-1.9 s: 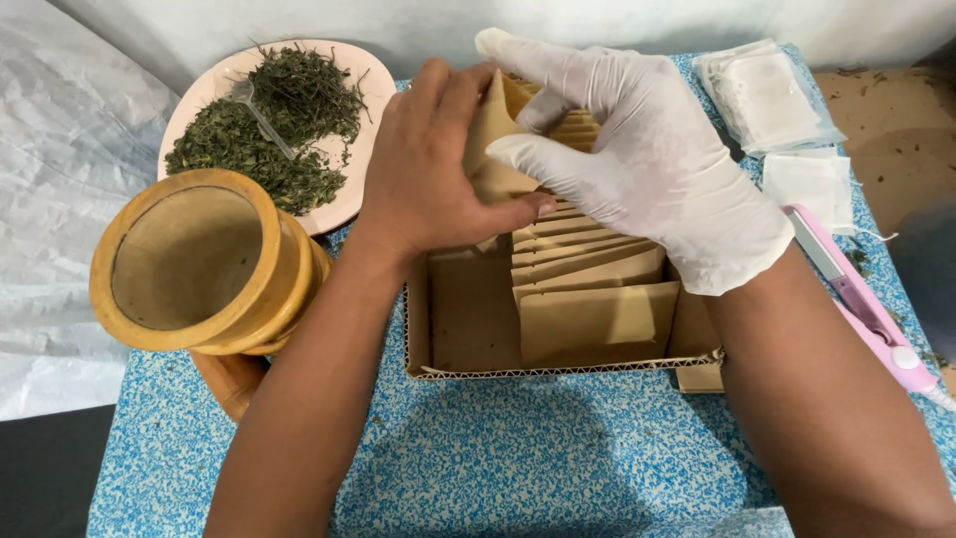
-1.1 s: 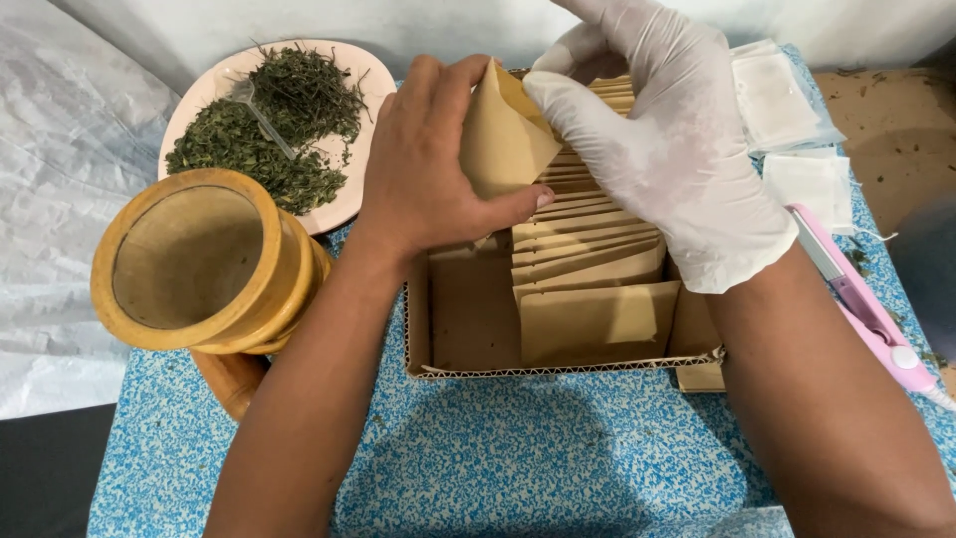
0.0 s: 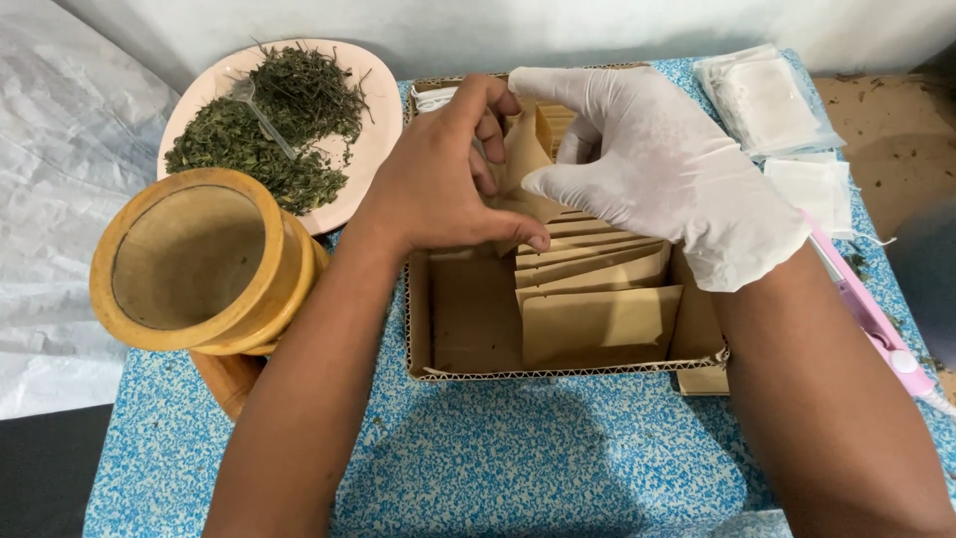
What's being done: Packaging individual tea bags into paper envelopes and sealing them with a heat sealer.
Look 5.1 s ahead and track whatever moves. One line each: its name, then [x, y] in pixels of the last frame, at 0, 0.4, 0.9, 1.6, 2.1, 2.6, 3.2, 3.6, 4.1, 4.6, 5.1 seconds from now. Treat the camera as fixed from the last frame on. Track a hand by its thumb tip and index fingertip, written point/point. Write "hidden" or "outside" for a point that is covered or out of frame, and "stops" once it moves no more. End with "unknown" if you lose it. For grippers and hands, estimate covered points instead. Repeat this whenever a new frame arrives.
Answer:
brown paper envelope: [523, 161] [520, 180] [529, 175] [534, 208] [528, 216] [532, 228] [532, 232] [531, 244] stops
pink heat sealer: [863, 306] [863, 306] [863, 306] [863, 306] [863, 306] [863, 306] [863, 306] [863, 306] [863, 306] [863, 306] outside
stack of flat brown envelopes: [704, 380] [704, 380] [704, 380] [704, 380] [704, 380] [704, 380] [704, 380] [704, 380] [704, 380] [704, 380] [820, 385]
left hand: [550, 253]/[509, 124] [499, 258]/[506, 149] [540, 231]/[531, 122] [518, 256]/[528, 127] [506, 280]/[525, 147] [511, 298]/[522, 123] [506, 279]/[521, 127] [584, 238]/[561, 59] [798, 328]/[733, 132] [897, 440]/[880, 249] [868, 348]/[910, 299]
right hand: [547, 181]/[504, 91] [546, 185]/[501, 92] [562, 187]/[522, 58] [548, 220]/[531, 61] [539, 227]/[515, 69] [539, 249]/[505, 90] [540, 206]/[541, 64] [611, 193]/[607, 76] [767, 235]/[756, 134] [837, 328]/[882, 238] [878, 350]/[917, 248]

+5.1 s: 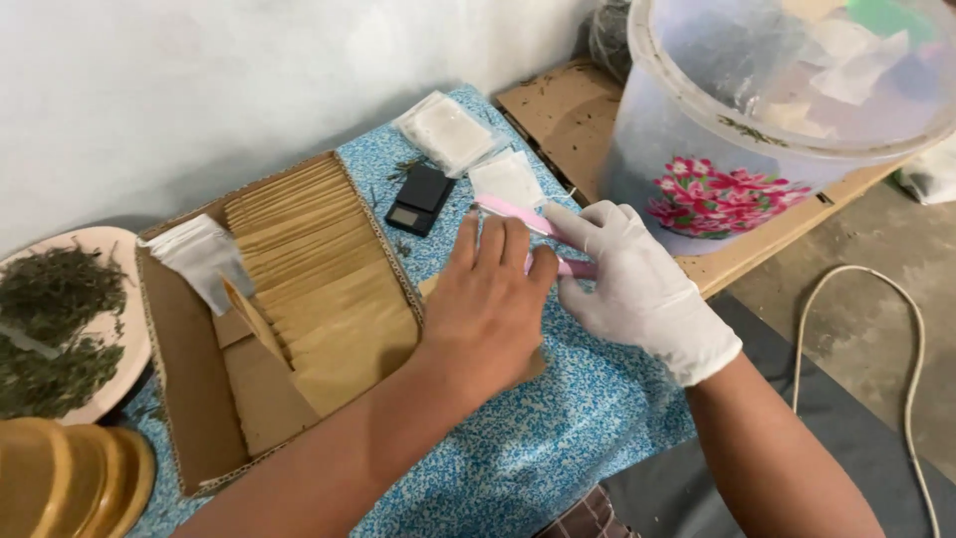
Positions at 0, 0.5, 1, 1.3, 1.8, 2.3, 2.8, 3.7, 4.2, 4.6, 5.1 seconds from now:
brown paper envelope: [266, 344] [258, 329] [250, 315] [173, 278] [189, 256] [191, 262] [184, 269] [171, 271] [129, 279] [152, 280] [175, 287]
pink heat sealer: [541, 239] [266, 259] [134, 267] [43, 219] [45, 237] [78, 264] [78, 264] [59, 263] [68, 258] [62, 261] [88, 261]
stack of flat brown envelopes: [500, 336] [461, 415] stops
left hand: [537, 290]/[538, 245] [299, 348]/[162, 230] [278, 353]/[213, 258] [214, 300]/[103, 202] [245, 266]/[115, 204] [267, 277]/[91, 212] [251, 264]/[70, 214] [175, 261]/[131, 221] [111, 267]/[91, 211] [107, 243]/[131, 234] [180, 274]/[142, 232]
right hand: [565, 283]/[539, 205] [355, 278]/[313, 223] [241, 279]/[215, 217] [190, 235]/[163, 175] [216, 252]/[167, 196] [237, 278]/[189, 231] [204, 266]/[167, 226] [198, 262]/[158, 232] [198, 260]/[167, 236] [184, 245]/[193, 243] [175, 243]/[192, 234]

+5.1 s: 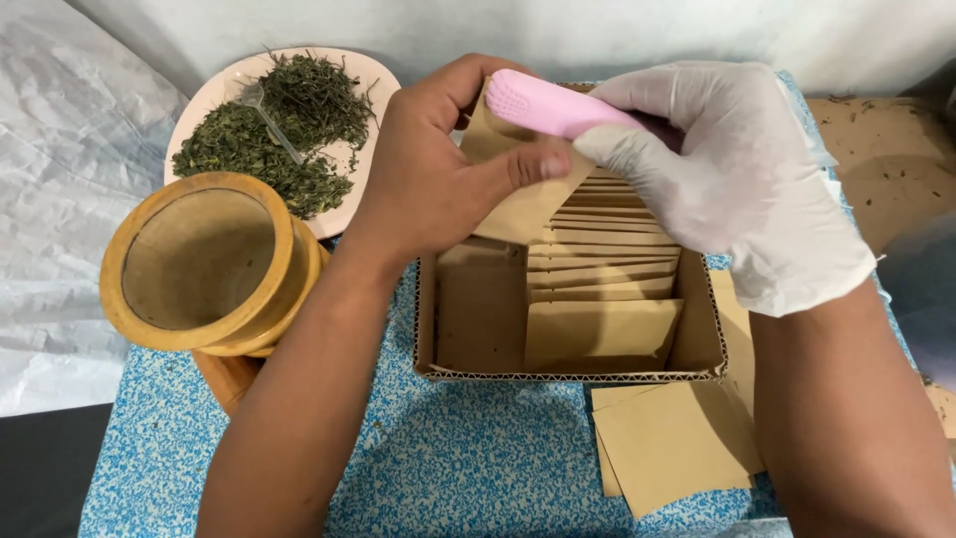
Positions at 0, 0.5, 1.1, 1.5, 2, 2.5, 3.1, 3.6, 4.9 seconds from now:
brown paper envelope: [521, 167] [523, 158] [520, 138] [511, 137] [507, 137] [499, 144] [516, 154] [517, 158] [510, 174]
pink heat sealer: [572, 114] [575, 100] [572, 102] [567, 117] [561, 123] [551, 128] [563, 108] [560, 113] [547, 129]
left hand: [571, 163]/[542, 96] [554, 127]/[547, 111] [558, 132]/[547, 119] [553, 148]/[528, 71] [549, 153]/[528, 100] [575, 160]/[529, 101] [538, 146]/[511, 79] [535, 142]/[517, 72] [528, 161]/[515, 78]
right hand: [573, 125]/[570, 120] [585, 101]/[582, 119] [580, 102]/[592, 159] [568, 116]/[592, 168] [565, 123]/[562, 137] [548, 123]/[555, 144] [575, 109]/[597, 156] [563, 114]/[582, 145] [553, 128]/[563, 168]

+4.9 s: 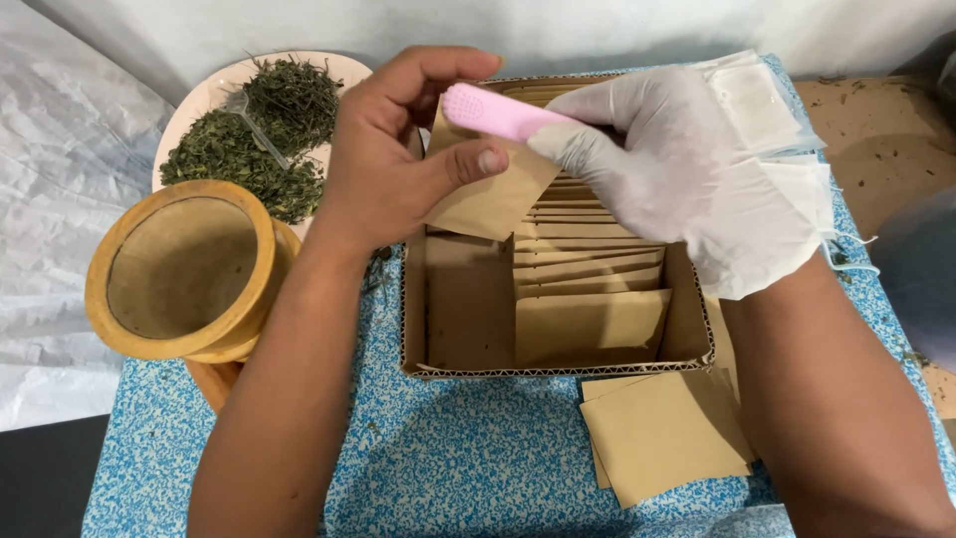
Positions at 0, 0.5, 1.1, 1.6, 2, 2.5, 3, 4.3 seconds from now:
brown paper envelope: [490, 167] [499, 150] [496, 150] [490, 140] [503, 150] [511, 153] stops
pink heat sealer: [526, 121] [533, 122] [536, 117] [534, 119] [542, 109] [550, 107] stops
left hand: [507, 154]/[491, 70] [518, 144]/[498, 88] [548, 176]/[506, 56] [558, 154]/[495, 63] [548, 158]/[481, 37] [520, 131]/[489, 52] [517, 137]/[475, 63] [531, 151]/[513, 86]
right hand: [531, 120]/[544, 160] [540, 119]/[625, 176] [549, 118]/[552, 147] [546, 121]/[542, 149] [559, 114]/[550, 128] [565, 108]/[639, 171] [565, 112]/[558, 135] [552, 117]/[573, 171]

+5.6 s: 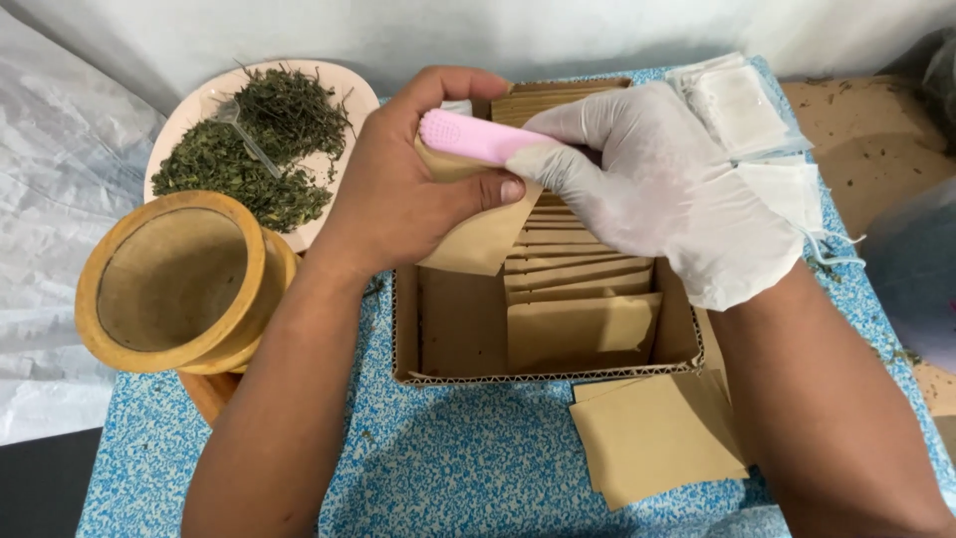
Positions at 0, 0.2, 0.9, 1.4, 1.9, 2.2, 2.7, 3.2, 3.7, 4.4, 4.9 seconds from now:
brown paper envelope: [475, 206] [475, 208] [476, 205] [478, 206] [477, 206] [475, 205] [475, 204] [511, 185] [539, 225] [547, 214] [547, 214]
pink heat sealer: [502, 145] [503, 148] [501, 151] [501, 152] [499, 151] [497, 151] [497, 152] [543, 118] [643, 111] [918, 245] [855, 304]
left hand: [526, 193]/[503, 98] [524, 193]/[504, 104] [524, 193]/[504, 110] [525, 196]/[510, 117] [525, 192]/[508, 116] [524, 195]/[506, 116] [522, 194]/[508, 116] [513, 183]/[486, 93] [530, 179]/[485, 90] [810, 243]/[829, 186] [791, 286]/[793, 277]
right hand: [507, 146]/[510, 188] [497, 148]/[508, 194] [500, 147]/[486, 170] [502, 145]/[493, 171] [504, 144]/[492, 155] [500, 144]/[494, 166] [502, 146]/[494, 176] [550, 121]/[530, 154] [639, 131]/[646, 159] [793, 260]/[864, 262] [769, 328]/[830, 306]

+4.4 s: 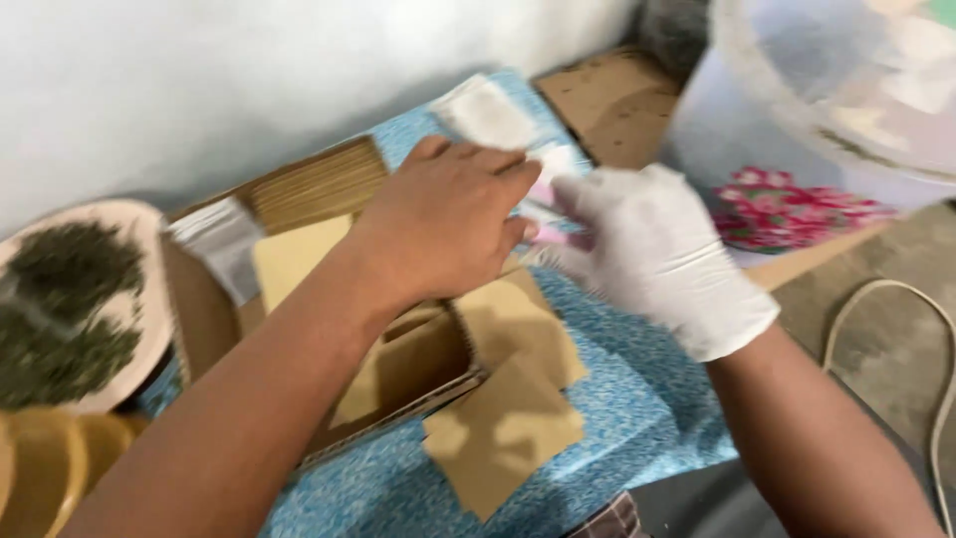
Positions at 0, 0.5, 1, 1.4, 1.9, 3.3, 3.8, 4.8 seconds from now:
brown paper envelope: [311, 276] [311, 276] [311, 276] [311, 276] [307, 272] [370, 331] [375, 346] [384, 330]
pink heat sealer: [556, 217] [601, 257] hidden hidden hidden hidden [578, 297] [578, 297]
left hand: [532, 227]/[536, 173] [566, 256]/[576, 244] [466, 224]/[472, 191] [297, 310]/[246, 254] [278, 304]/[237, 242] [363, 424]/[304, 287] [331, 379]/[288, 284] [346, 373]/[328, 292]
right hand: [532, 243]/[581, 226] [578, 293]/[614, 256] [523, 255]/[541, 208] [340, 285]/[324, 243] [334, 303]/[244, 203] [402, 318]/[404, 281] [418, 323]/[426, 299] [409, 331]/[397, 282]

